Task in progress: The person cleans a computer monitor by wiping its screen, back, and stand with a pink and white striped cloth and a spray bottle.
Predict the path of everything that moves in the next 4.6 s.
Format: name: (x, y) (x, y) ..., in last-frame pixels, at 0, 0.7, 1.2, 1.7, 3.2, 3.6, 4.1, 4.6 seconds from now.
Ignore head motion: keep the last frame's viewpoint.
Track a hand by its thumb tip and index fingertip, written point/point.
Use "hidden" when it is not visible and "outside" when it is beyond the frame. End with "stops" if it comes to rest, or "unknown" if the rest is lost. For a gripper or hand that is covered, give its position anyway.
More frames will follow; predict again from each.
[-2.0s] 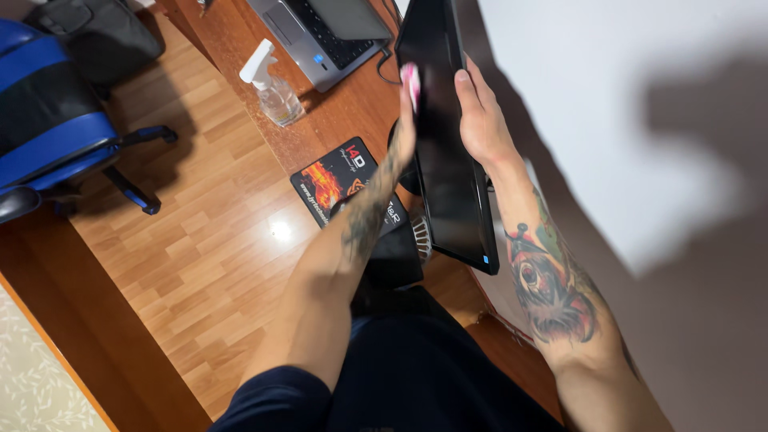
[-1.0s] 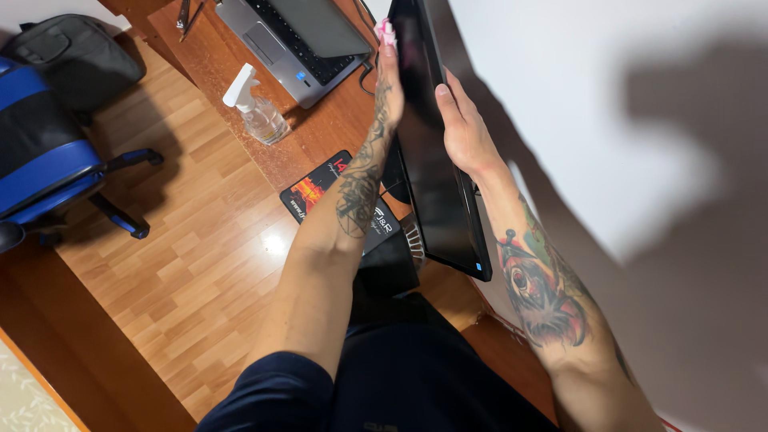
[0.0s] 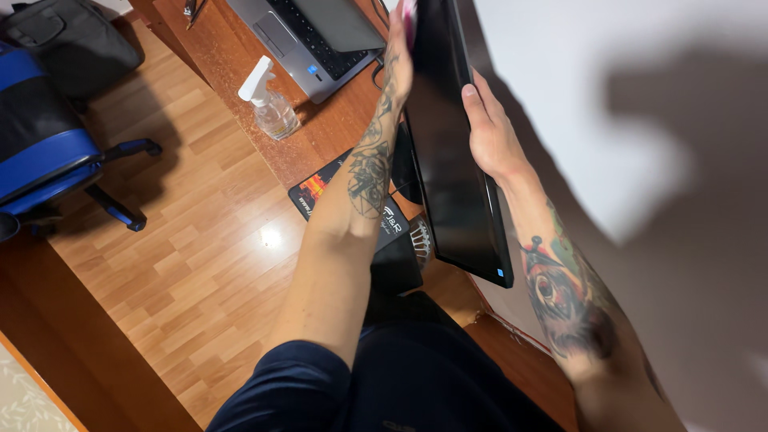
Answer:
pink and white striped cloth: (408, 17) (421, 26) (436, 17) (414, 40) (453, 109) (458, 121) (450, 154) (446, 181)
left hand: (392, 19)/outside (407, 53)/(413, 19) (410, 22)/outside (410, 51)/(412, 23) (449, 141)/(446, 98) (453, 170)/(454, 125) (448, 188)/(444, 148) (448, 202)/(443, 164)
right hand: (469, 85)/(465, 65) (470, 83)/(465, 62) (471, 82)/(467, 62) (467, 79)/(462, 59) (479, 68)/(466, 50) (478, 68)/(467, 49) (480, 68)/(467, 47) (486, 64)/(480, 43)

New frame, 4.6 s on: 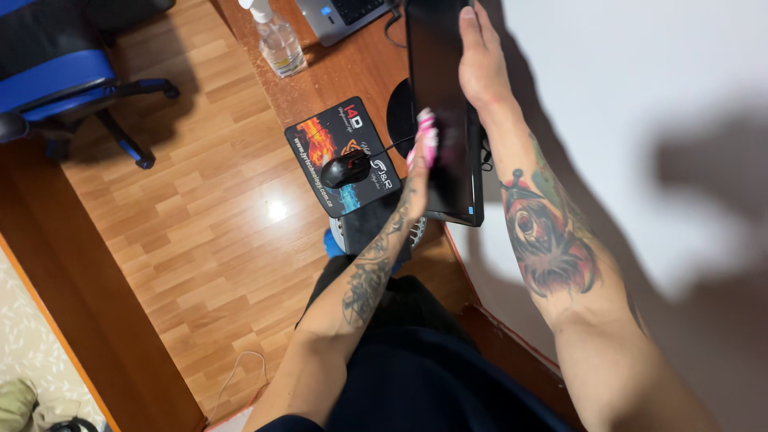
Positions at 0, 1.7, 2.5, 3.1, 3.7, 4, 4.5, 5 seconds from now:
pink and white striped cloth: (425, 139) (419, 167) (344, 114) (314, 94) (229, 90) (232, 96) (237, 89) (243, 87)
clear spray bottle with white trigger: (276, 38) (276, 38) (295, 41) (219, 81) (201, 174) (200, 171) (196, 181) (197, 187)
left hand: (422, 159)/(425, 125) (397, 166)/(403, 145) (305, 35)/outside (209, 51)/(195, 34) (190, 77)/(211, 101) (201, 69)/(208, 117) (207, 84)/(208, 130) (209, 94)/(212, 144)

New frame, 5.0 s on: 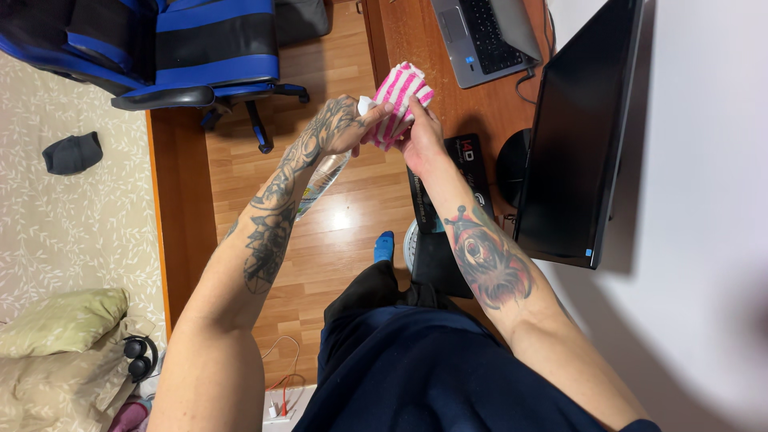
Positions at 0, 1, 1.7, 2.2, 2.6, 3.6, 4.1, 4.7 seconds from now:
pink and white striped cloth: (397, 103) (412, 111) (467, 119) (474, 118) (555, 96) (646, 175) (623, 185) (556, 207)
clear spray bottle with white trigger: (329, 169) (355, 166) (420, 82) (424, 91) (426, 84) stops
left hand: (392, 105)/(369, 141) (420, 102)/(403, 133) (438, 48)/(441, 40) (439, 72)/(437, 50) (409, 84)/(393, 59) (608, 191)/(641, 151) (611, 184)/(645, 149) (550, 256)/(557, 229)
right hand: (416, 97)/(401, 95) (426, 111)/(411, 112) (484, 117)/(475, 110) (488, 122)/(486, 113) (579, 114)/(564, 94) (665, 183)/(648, 167) (637, 193)/(625, 181) (549, 224)/(550, 212)

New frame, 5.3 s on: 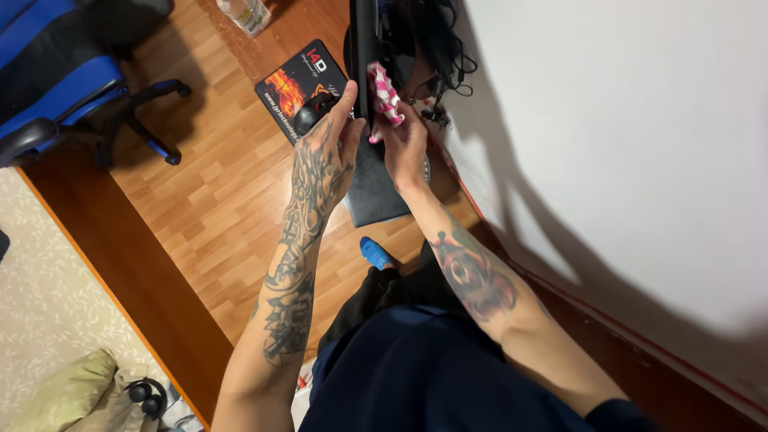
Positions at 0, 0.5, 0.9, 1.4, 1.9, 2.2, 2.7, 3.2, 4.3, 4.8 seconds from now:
pink and white striped cloth: (384, 96) (385, 94) (387, 111) (385, 105) (385, 99) (385, 113) (385, 108) (386, 97) (370, 69) (373, 65)
left hand: (360, 122)/(349, 79) (363, 127)/(355, 100) (370, 128)/(367, 94) (370, 124)/(365, 91) (367, 124)/(362, 89) (365, 126)/(359, 91) (357, 128)/(358, 92) (356, 124)/(356, 88) (349, 127)/(350, 93) (350, 129)/(351, 93)
right hand: (380, 121)/(377, 111) (384, 120)/(382, 110) (387, 131)/(384, 112) (386, 124)/(381, 114) (387, 116)/(381, 112) (380, 118)/(378, 112) (381, 125)/(378, 112) (384, 115)/(377, 105) (377, 96)/(374, 88) (376, 93)/(372, 87)

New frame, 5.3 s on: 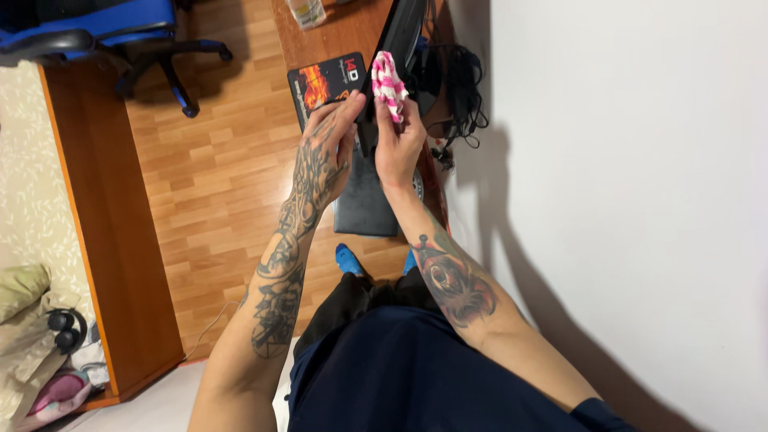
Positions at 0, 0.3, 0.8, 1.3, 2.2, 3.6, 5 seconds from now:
pink and white striped cloth: (388, 85) (388, 123) (395, 119) (382, 147) (391, 126) (410, 105) (411, 84)
left hand: (351, 126)/(360, 96) (349, 126)/(356, 97) (352, 128)/(359, 99) (353, 127)/(361, 99) (353, 128)/(362, 98) (375, 82)/(387, 58) (376, 97)/(384, 72)
right hand: (384, 109)/(385, 102) (387, 122)/(382, 112) (396, 114)/(393, 100) (379, 144)/(383, 128) (384, 128)/(384, 115) (399, 117)/(398, 106) (401, 101)/(401, 83)

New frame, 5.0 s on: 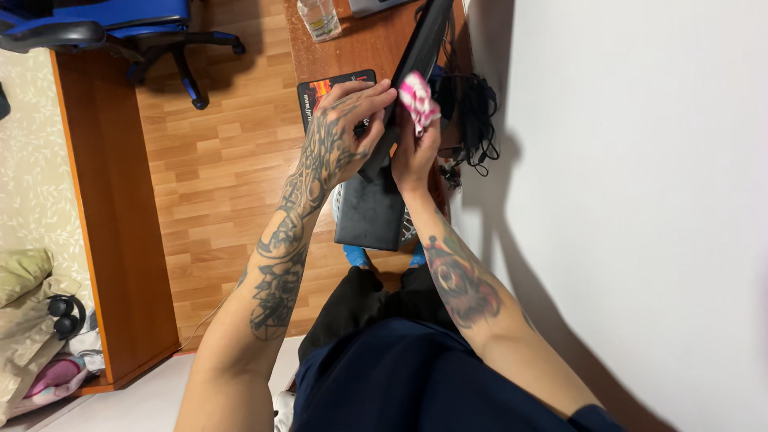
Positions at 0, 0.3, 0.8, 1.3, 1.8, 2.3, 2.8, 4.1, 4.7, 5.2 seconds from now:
pink and white striped cloth: (418, 101) (423, 110) (424, 123) (427, 100) (433, 93) (429, 101) (429, 93) (441, 91) (438, 74) (438, 83)
left hand: (381, 115)/(391, 91) (382, 115)/(394, 92) (386, 116)/(398, 93) (383, 118)/(398, 96) (383, 116)/(397, 94) (405, 86)/(418, 54) stops
right hand: (406, 117)/(408, 99) (411, 120)/(411, 109) (412, 126)/(413, 115) (420, 110)/(423, 93) (421, 102)/(423, 90) (420, 117)/(424, 98) (420, 109)/(423, 94) (433, 96)/(437, 76) (433, 94)/(434, 79) (432, 97)/(434, 83)

